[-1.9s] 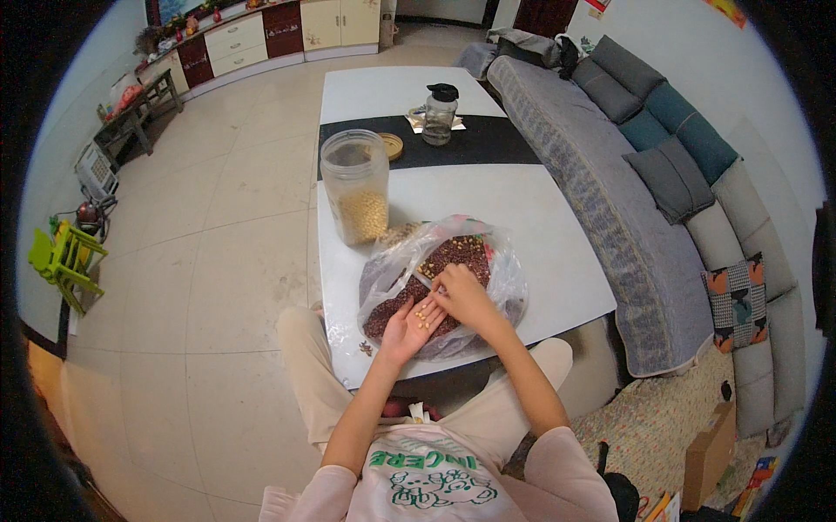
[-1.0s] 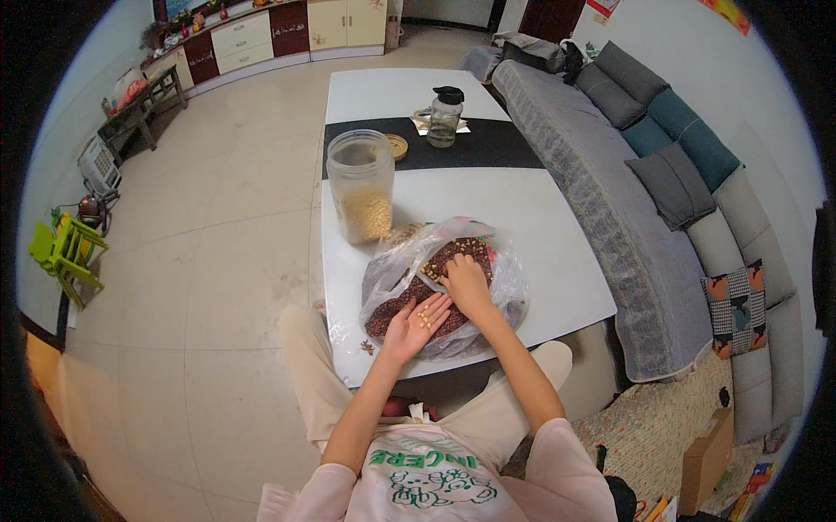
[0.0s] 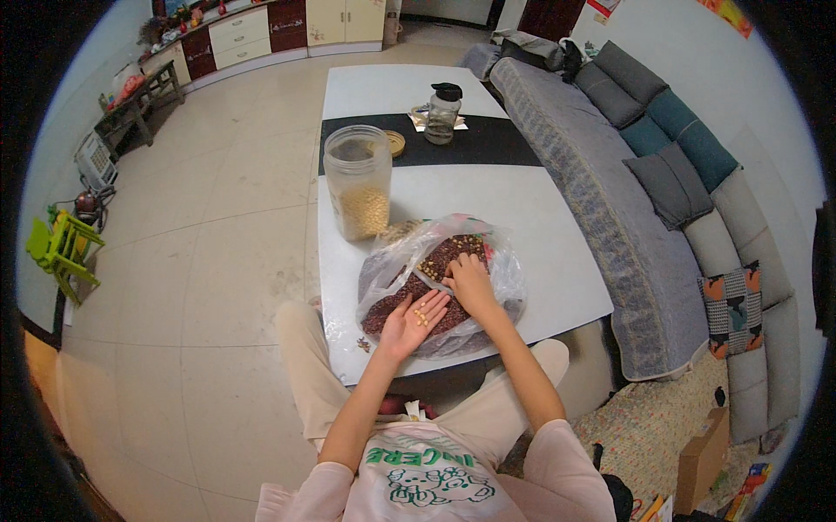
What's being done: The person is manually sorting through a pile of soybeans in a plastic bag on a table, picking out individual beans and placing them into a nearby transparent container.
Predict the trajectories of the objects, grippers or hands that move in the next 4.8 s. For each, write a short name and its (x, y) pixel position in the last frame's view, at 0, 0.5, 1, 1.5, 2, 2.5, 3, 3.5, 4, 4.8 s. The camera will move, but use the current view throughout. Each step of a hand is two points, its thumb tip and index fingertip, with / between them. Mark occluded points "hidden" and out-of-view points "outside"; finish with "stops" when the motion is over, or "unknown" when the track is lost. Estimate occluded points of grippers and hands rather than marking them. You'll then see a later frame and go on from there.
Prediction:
right hand: (448, 280)/(452, 273) (431, 307)/(436, 298) (447, 279)/(450, 276) (443, 280)/(447, 273) (454, 283)/(459, 276) (441, 296)/(444, 288) (438, 279)/(444, 273) (437, 281)/(439, 273) (436, 280)/(438, 274) (425, 320)/(428, 311)

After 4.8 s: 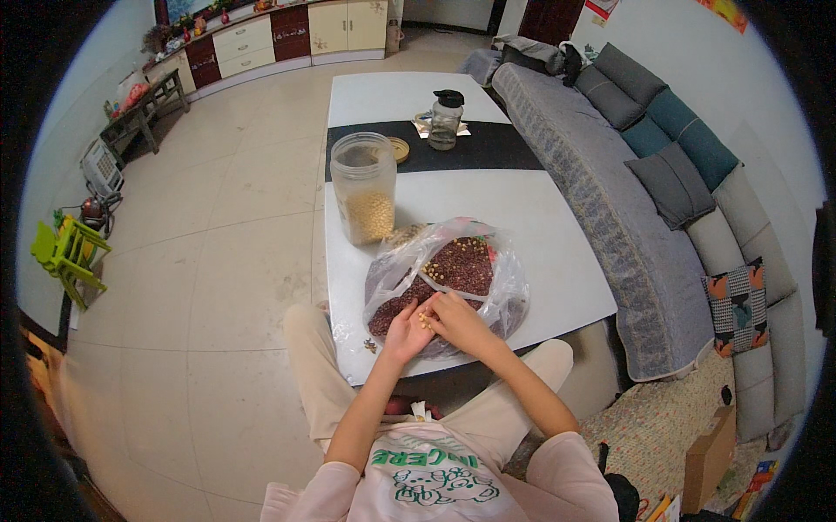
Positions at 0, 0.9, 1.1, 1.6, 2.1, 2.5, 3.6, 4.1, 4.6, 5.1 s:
right hand: (430, 321)/(432, 313) (444, 279)/(449, 272) (445, 279)/(450, 273) (445, 290)/(447, 282) (439, 284)/(443, 273) (438, 282)/(438, 272) (438, 278)/(440, 272) (444, 287)/(444, 275) (440, 275)/(445, 264) (436, 282)/(440, 272)

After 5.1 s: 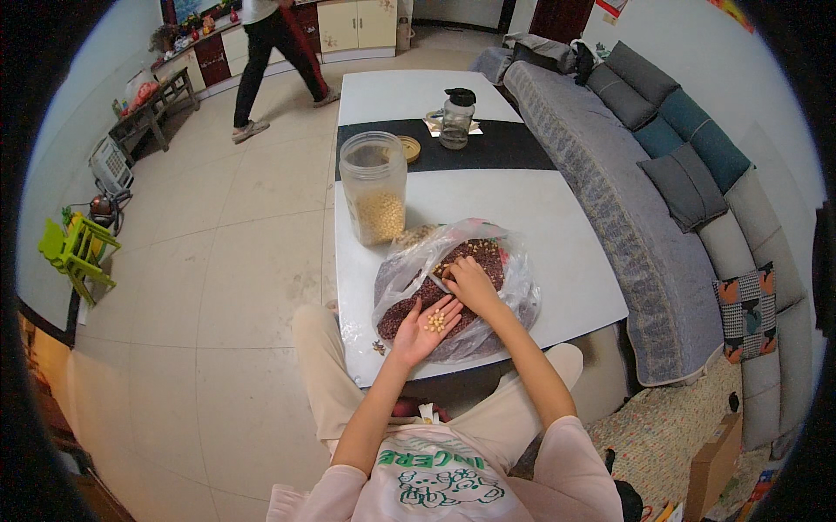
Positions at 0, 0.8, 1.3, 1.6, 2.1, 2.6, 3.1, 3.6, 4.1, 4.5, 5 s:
right hand: (447, 284)/(451, 274) (447, 286)/(449, 278) (449, 286)/(451, 280) (453, 279)/(455, 273) (445, 315)/(444, 309) (456, 267)/(458, 263) (449, 269)/(453, 261) (440, 315)/(445, 306) (437, 271)/(441, 262) (432, 272)/(435, 265) (451, 274)/(451, 270)

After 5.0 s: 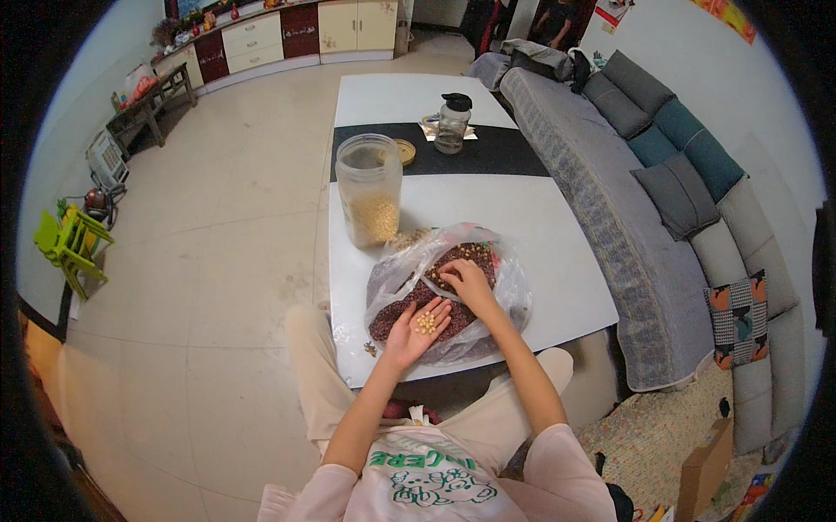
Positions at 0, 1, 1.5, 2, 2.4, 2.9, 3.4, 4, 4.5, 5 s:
right hand: (443, 277)/(443, 273) (440, 321)/(441, 312) (448, 288)/(451, 282) (442, 286)/(448, 278) (441, 283)/(448, 277) (426, 320)/(431, 311) (437, 268)/(442, 262) (426, 320)/(430, 313) (442, 281)/(448, 275) (436, 279)/(439, 269)

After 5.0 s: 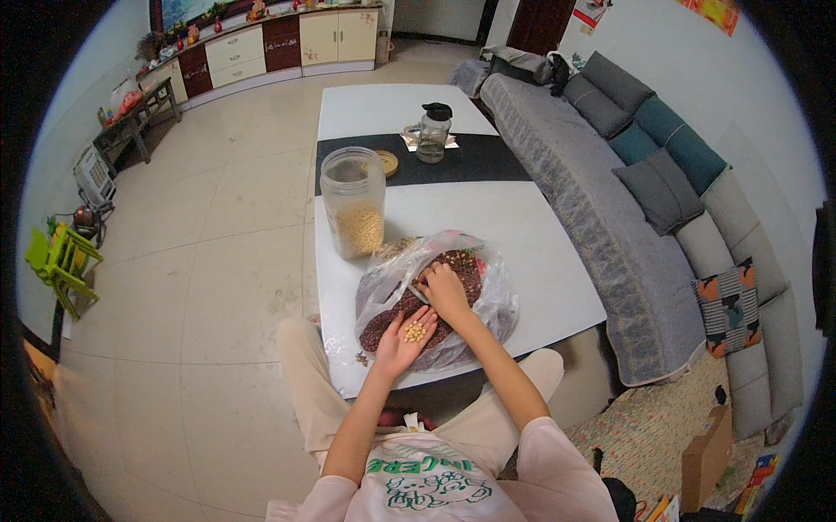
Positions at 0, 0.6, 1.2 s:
right hand: (424, 287)/(426, 277) (428, 294)/(431, 284) (425, 319)/(426, 311)

